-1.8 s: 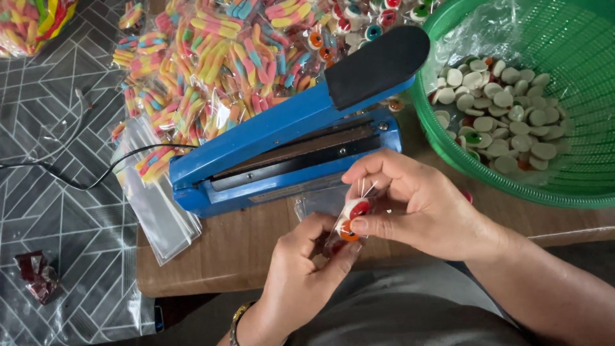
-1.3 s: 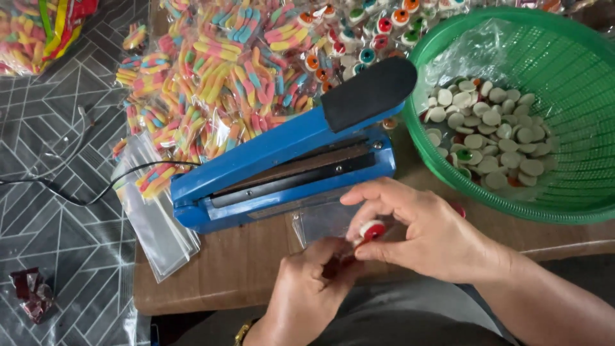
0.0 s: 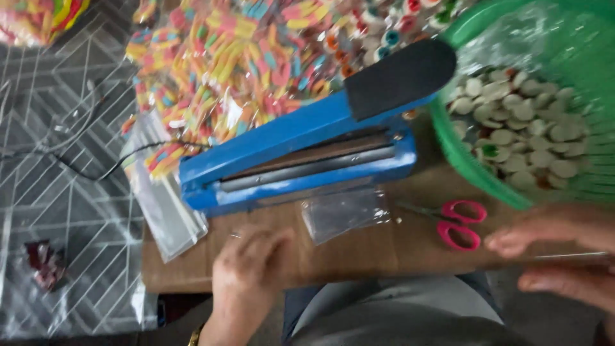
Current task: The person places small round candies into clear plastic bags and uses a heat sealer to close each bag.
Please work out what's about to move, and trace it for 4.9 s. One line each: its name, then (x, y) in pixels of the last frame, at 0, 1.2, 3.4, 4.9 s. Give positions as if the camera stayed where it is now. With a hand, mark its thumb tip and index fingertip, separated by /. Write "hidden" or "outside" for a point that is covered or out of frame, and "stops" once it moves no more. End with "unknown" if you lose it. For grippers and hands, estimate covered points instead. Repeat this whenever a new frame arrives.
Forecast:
blue heat sealer with black-tipped lever: (312, 128) (312, 128) (305, 142) (303, 150)
small clear plastic bag: (346, 213) (363, 226) (316, 190) (315, 188)
left hand: (291, 248)/(292, 242) (345, 243)/(343, 244) (320, 208)/(340, 223) (321, 202)/(337, 198)
right hand: (519, 280)/(495, 230) (394, 213)/(388, 205) (338, 64)/(345, 44) (338, 97)/(355, 107)

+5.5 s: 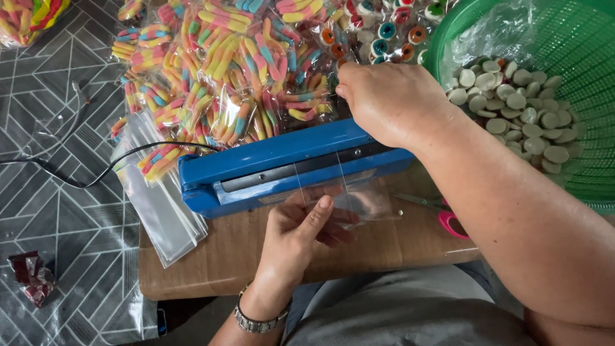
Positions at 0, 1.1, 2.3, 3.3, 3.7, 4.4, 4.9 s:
blue heat sealer with black-tipped lever: (306, 148) (310, 120) stops
small clear plastic bag: (321, 185) (318, 188) (344, 183) (389, 212) (386, 215) (393, 223) (425, 251)
left hand: (329, 199)/(345, 193) (328, 197)/(346, 210) (327, 174)/(332, 148) (379, 214)/(378, 212) (389, 231)/(378, 218) (371, 230)/(364, 248) (403, 254)/(408, 256)
right hand: (343, 90)/(358, 99) (337, 219)/(334, 153) (380, 199)/(376, 164) (405, 231)/(412, 242) (401, 209)/(401, 214) (423, 224)/(421, 223) (430, 238)/(436, 246)

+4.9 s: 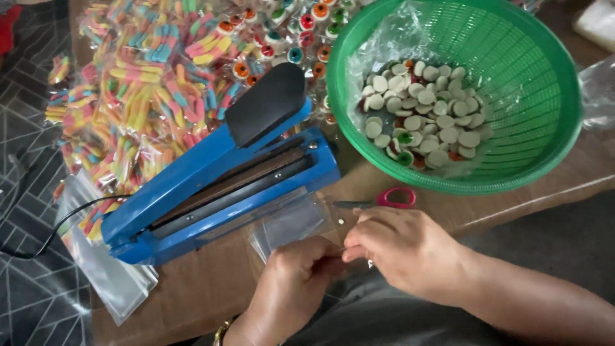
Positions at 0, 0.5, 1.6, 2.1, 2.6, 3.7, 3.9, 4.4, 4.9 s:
small clear plastic bag: (352, 258) (366, 180) (353, 179) (358, 183) (354, 192) (354, 178) (354, 192) (359, 174) (356, 172)
green eyeball candy: hidden hidden (388, 117) (366, 136) (351, 153) hidden hidden (371, 171) (364, 164)
left hand: (339, 263)/(341, 265) (346, 176)/(369, 165) (349, 160)/(360, 173) (353, 165)/(361, 148) (354, 167)/(361, 154) (354, 172)/(353, 166) (359, 173)/(336, 157) (370, 183)/(369, 170) (363, 174)/(367, 159)
right hand: (349, 246)/(354, 252) (440, 98)/(434, 96) (395, 129)/(377, 107) (376, 130)/(359, 120) (354, 146)/(352, 138) (349, 198)/(354, 160) (352, 189)/(351, 165) (375, 158)/(377, 149) (466, 105)/(436, 87)

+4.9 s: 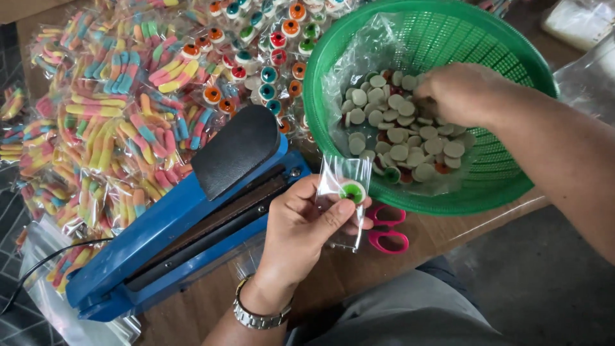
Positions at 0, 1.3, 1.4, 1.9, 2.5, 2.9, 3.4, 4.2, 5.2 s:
small clear plastic bag: (344, 202) (349, 210) (347, 209) (346, 215) (350, 215) (348, 209) (341, 215) (349, 221) (343, 224)
green eyeball candy: (352, 192) (358, 202) (354, 204) (353, 206) (351, 207) (350, 208) (351, 214) (354, 222) (342, 240)
green eyeball candy: hidden (362, 182) (360, 187) hidden hidden hidden hidden (353, 206) (346, 209)
left hand: (352, 204)/(354, 186) (363, 222)/(354, 182) (362, 219)/(353, 183) (358, 217)/(354, 196) (359, 214)/(352, 198) (366, 224)/(363, 203) (354, 214)/(352, 213) (362, 225)/(355, 236) (355, 219)/(357, 224)
right hand: (448, 113)/(417, 96) (378, 190)/(362, 172) (373, 211)/(357, 182) (347, 208)/(350, 203) (353, 195)/(351, 210) (348, 191)/(345, 195) (350, 195)/(345, 206) (356, 192)/(350, 202) (347, 199)/(344, 203)

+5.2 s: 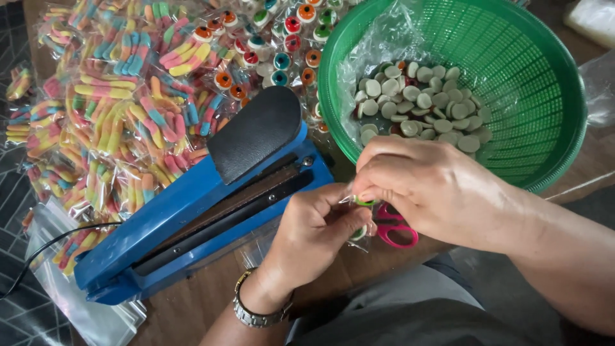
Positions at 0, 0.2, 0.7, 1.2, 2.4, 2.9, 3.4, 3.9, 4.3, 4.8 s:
small clear plastic bag: (360, 215) (364, 206) (361, 202) (369, 207) (370, 195) (376, 206) (368, 209) (363, 198) (367, 204) (359, 195)
green eyeball candy: (357, 232) (358, 215) (360, 212) (362, 209) (359, 219) (367, 223) hidden hidden hidden hidden
green eyeball candy: (364, 200) (374, 191) (367, 194) (375, 192) (378, 181) (377, 196) (363, 206) (359, 199) (363, 204) (355, 196)
left hand: (371, 211)/(374, 217) (380, 221)/(371, 221) (371, 215)/(374, 218) (365, 210)/(373, 208) (380, 228)/(385, 214) (391, 236)/(383, 223) (379, 219)/(380, 200) (376, 209)/(376, 192) (378, 217)/(382, 195) (370, 208)/(372, 184)
right hand: (366, 190)/(362, 194) (371, 176)/(370, 184) (366, 182)/(369, 187) (371, 177)/(373, 182) (378, 199)/(371, 181) (381, 186)/(377, 189) (399, 189)/(363, 187) (444, 126)/(426, 119) (456, 142)/(426, 130) (442, 113)/(435, 113)

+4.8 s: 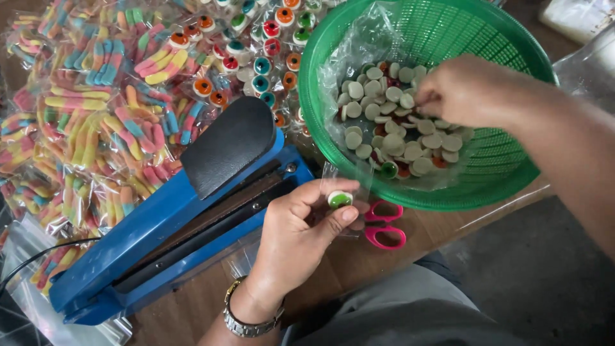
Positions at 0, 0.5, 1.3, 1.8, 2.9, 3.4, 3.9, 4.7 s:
small clear plastic bag: (343, 199) (342, 198) (352, 205) (345, 206) (349, 211) (348, 216) (354, 213) (286, 278)
green eyeball candy: hidden hidden hidden hidden (351, 233) (349, 239) (329, 262) (294, 301)
green eyeball candy: (339, 200) (338, 199) (347, 207) (343, 206) hidden (346, 213) (352, 216) (288, 292)
green eyeball candy: hidden (428, 103) (360, 176) (350, 192) (347, 204) (348, 198) (354, 205) (284, 284)
left hand: (354, 211)/(356, 187) (353, 211)/(356, 186) (363, 223)/(364, 188) (363, 217)/(362, 201) (354, 220)/(355, 223) (356, 219)/(366, 210) (369, 227)/(362, 216) (264, 278)/(255, 283)
right hand: (424, 113)/(419, 112) (429, 97)/(416, 95) (367, 177)/(358, 175) (360, 223)/(349, 183) (348, 192)/(345, 191) (345, 197)/(340, 192) (357, 199)/(350, 198) (299, 256)/(299, 235)

